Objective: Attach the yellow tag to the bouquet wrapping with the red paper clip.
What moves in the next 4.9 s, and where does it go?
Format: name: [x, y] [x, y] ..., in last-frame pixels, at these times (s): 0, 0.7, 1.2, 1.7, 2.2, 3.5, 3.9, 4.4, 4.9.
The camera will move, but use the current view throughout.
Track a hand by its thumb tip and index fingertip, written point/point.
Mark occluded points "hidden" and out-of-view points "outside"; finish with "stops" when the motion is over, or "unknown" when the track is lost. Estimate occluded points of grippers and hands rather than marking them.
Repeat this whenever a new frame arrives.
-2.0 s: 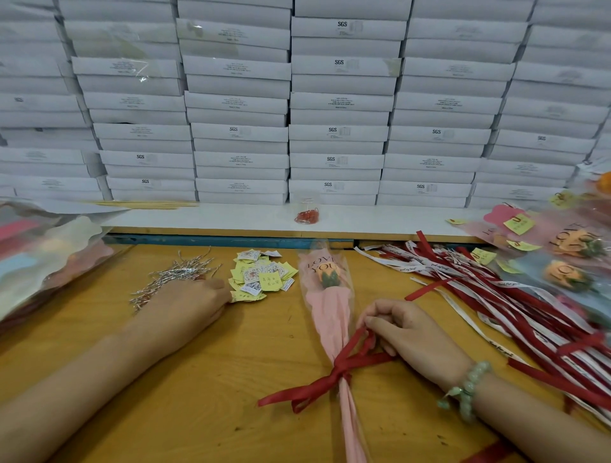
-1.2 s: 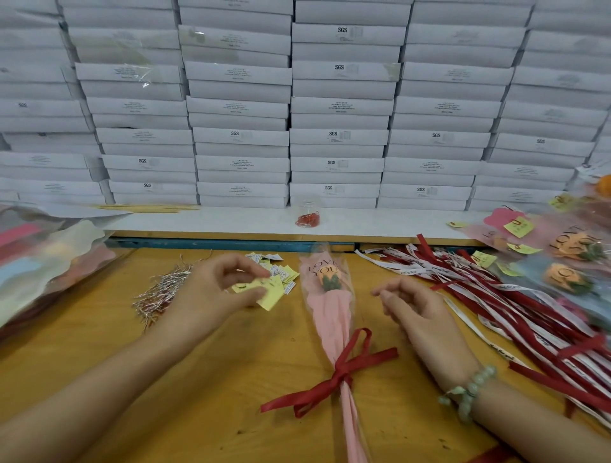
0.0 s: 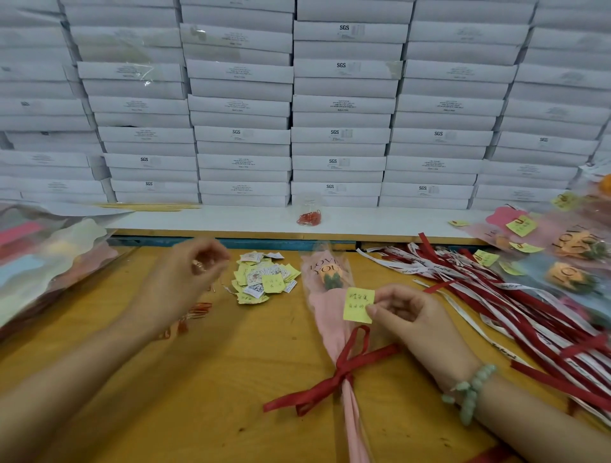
rose bouquet in pink wrapping: [335, 332] [335, 332] [335, 332] [335, 332] [348, 338] [359, 406] [357, 400] [346, 403] [346, 404]
red ribbon bow: [343, 371] [343, 371] [343, 371] [343, 371] [362, 403] hidden hidden hidden hidden
yellow paper tag: [358, 305] [358, 308] [357, 309] [358, 308] [373, 295] [338, 304] [341, 299] [340, 316] [350, 314]
red paper clip: hidden hidden hidden hidden [343, 356] [317, 289] [322, 286] [319, 286] [313, 287]
left hand: [229, 263]/[233, 261] [203, 294]/[207, 297] [197, 281]/[205, 279] [224, 268]/[228, 273] [340, 348]/[337, 360] [314, 286]/[319, 298] [322, 286]/[326, 293] [317, 288]/[318, 297] [311, 287]/[316, 296]
right hand: [364, 309]/[364, 305] [363, 312]/[363, 308] [362, 312]/[363, 309] [364, 311]/[362, 308] [378, 294]/[375, 295] [341, 289]/[338, 306] [342, 288]/[347, 293] [336, 293]/[336, 285] [328, 299]/[332, 297]

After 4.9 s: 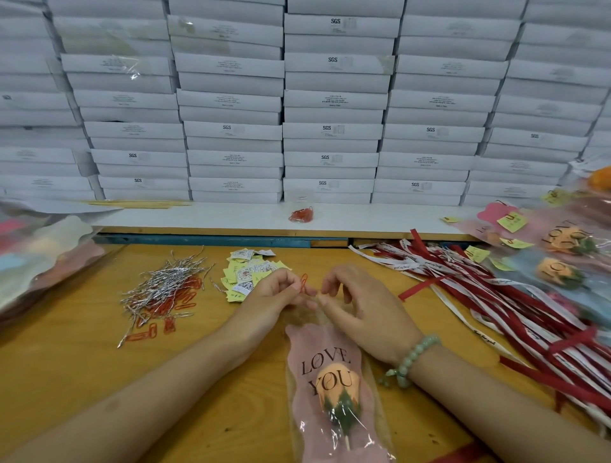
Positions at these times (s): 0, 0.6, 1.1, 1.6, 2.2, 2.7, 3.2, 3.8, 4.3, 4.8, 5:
yellow paper tag: [340, 311] [352, 309] [342, 311] [316, 301] [314, 308] [315, 311] [317, 305] [315, 311] stops
red paper clip: [304, 284] [304, 280] [304, 281] [302, 277] [308, 283] [315, 288] [321, 271] [320, 277] [322, 270] [315, 286] [316, 292]
left hand: [301, 284]/[306, 293] [304, 280]/[306, 290] [303, 282]/[308, 292] [301, 277]/[307, 287] [306, 283]/[310, 293] [310, 285]/[315, 297] [311, 306]/[309, 296] [311, 301]/[316, 293] stops
right hand: [318, 296]/[321, 294] [325, 282]/[332, 289] [322, 276]/[340, 286] [318, 298]/[327, 279] [313, 291]/[319, 282] [317, 281]/[318, 281] [325, 270]/[328, 268] [324, 276]/[318, 275] [322, 271]/[320, 268] [313, 281]/[317, 280] [314, 281]/[316, 280]

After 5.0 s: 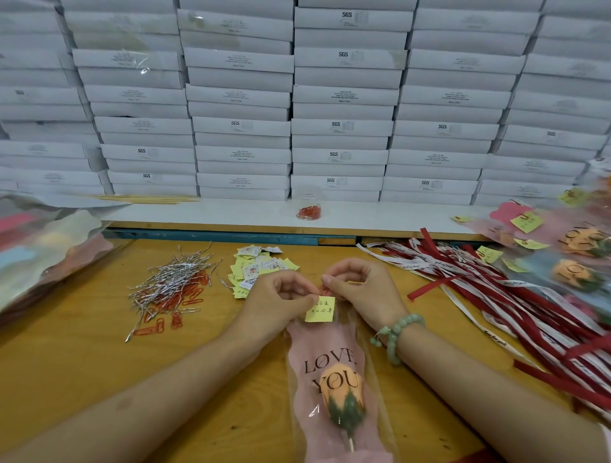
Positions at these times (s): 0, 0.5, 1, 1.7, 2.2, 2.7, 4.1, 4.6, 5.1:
rose bouquet in pink wrapping: [339, 399] [335, 399] [331, 392] [341, 368] [353, 355] [348, 324] hidden hidden hidden
red ribbon bow: hidden hidden hidden hidden [379, 445] [395, 415] hidden hidden hidden
yellow paper tag: [321, 309] [318, 307] [314, 300] [331, 262] [350, 249] [315, 227] hidden hidden hidden
red paper clip: [324, 290] [320, 296] [316, 294] [335, 258] [354, 246] [317, 223] hidden hidden hidden
left hand: [318, 299]/[319, 295] [317, 296]/[315, 291] [311, 288]/[311, 283] [317, 273]/[298, 253] [346, 331]/[350, 318] [335, 298]/[317, 275] [330, 282]/[350, 302] [335, 292]/[351, 307] [337, 305]/[353, 317]
right hand: [322, 279]/[324, 278] [316, 283]/[321, 283] [322, 272]/[317, 276] [339, 268]/[339, 258] [362, 251]/[364, 246] [343, 284]/[342, 310] unknown

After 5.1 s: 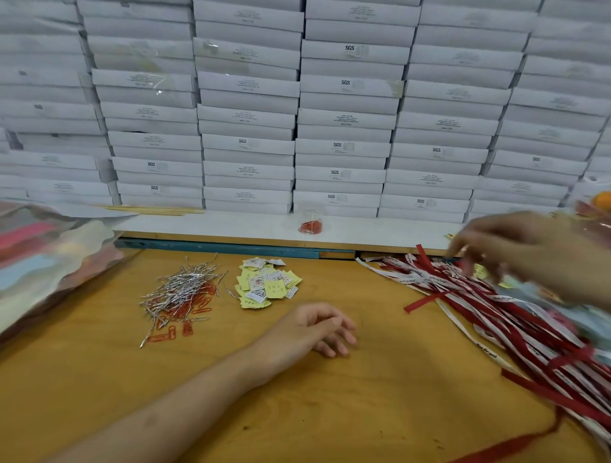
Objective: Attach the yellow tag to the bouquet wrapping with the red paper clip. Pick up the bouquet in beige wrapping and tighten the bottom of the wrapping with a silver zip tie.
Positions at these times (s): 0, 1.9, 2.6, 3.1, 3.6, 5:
rose bouquet in beige wrapping: [62, 263] hidden hidden [340, 323] [342, 336] [346, 348]
right hand: [465, 228]/[453, 252] [352, 306]/[350, 328] [353, 304]/[350, 325] [361, 281]/[349, 321] [347, 314]/[348, 302] [340, 325]/[339, 304]

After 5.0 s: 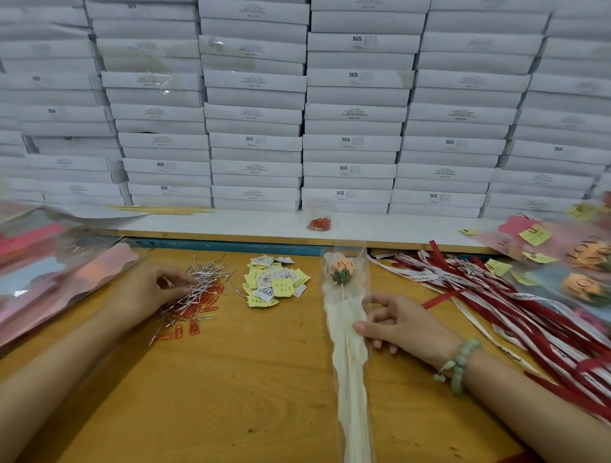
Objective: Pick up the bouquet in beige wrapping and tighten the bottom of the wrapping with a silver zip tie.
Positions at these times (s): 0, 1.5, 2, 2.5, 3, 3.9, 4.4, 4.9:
silver twist tie: hidden [184, 259] [315, 306] [325, 320] [328, 325] [357, 305] [358, 334] [367, 315]
left hand: [192, 293]/[199, 285] [180, 248]/[181, 259] [311, 291]/[310, 304] [320, 310]/[316, 321] [325, 317]/[320, 328] [324, 310]/[318, 329] [359, 375]/[336, 351] [358, 363]/[332, 335]
right hand: [349, 324]/[348, 303] [350, 320]/[353, 302] [356, 290]/[348, 275] [333, 322]/[334, 324] [327, 332]/[324, 326] [360, 293]/[360, 302] [357, 310]/[362, 332] [362, 297]/[353, 310]

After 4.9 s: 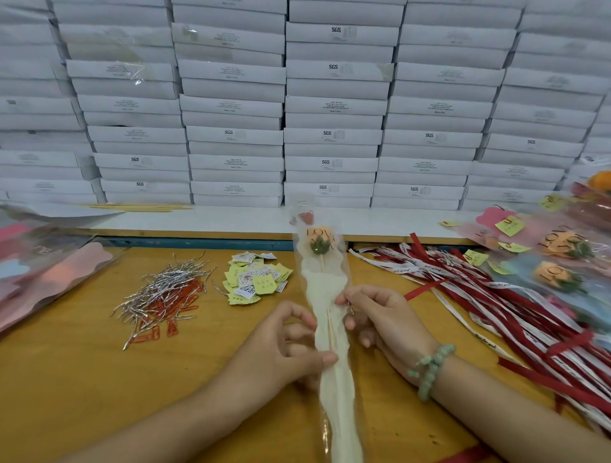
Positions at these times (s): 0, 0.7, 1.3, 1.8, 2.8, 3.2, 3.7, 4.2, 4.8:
rose bouquet in beige wrapping: [331, 334] [332, 331] [334, 330] [308, 318] [313, 333] [314, 331] [313, 337] [305, 327] [318, 333]
silver twist tie: [348, 308] [352, 303] [354, 300] [334, 328] [335, 352] [329, 356] [328, 365] [318, 314] [315, 322]
left hand: [339, 357]/[313, 330] [329, 354]/[342, 335] [333, 352]/[338, 340] [310, 326]/[313, 314] [315, 335]/[305, 323] [317, 340]/[311, 326] [331, 352]/[312, 340] [303, 335]/[296, 333] [314, 347]/[314, 347]
right hand: [343, 290]/[334, 304] [349, 281]/[339, 290] [350, 280]/[343, 292] [323, 312]/[314, 312] [317, 336]/[313, 339] [315, 341]/[312, 341] [309, 349]/[308, 349] [328, 314]/[320, 306] [317, 319]/[322, 316]

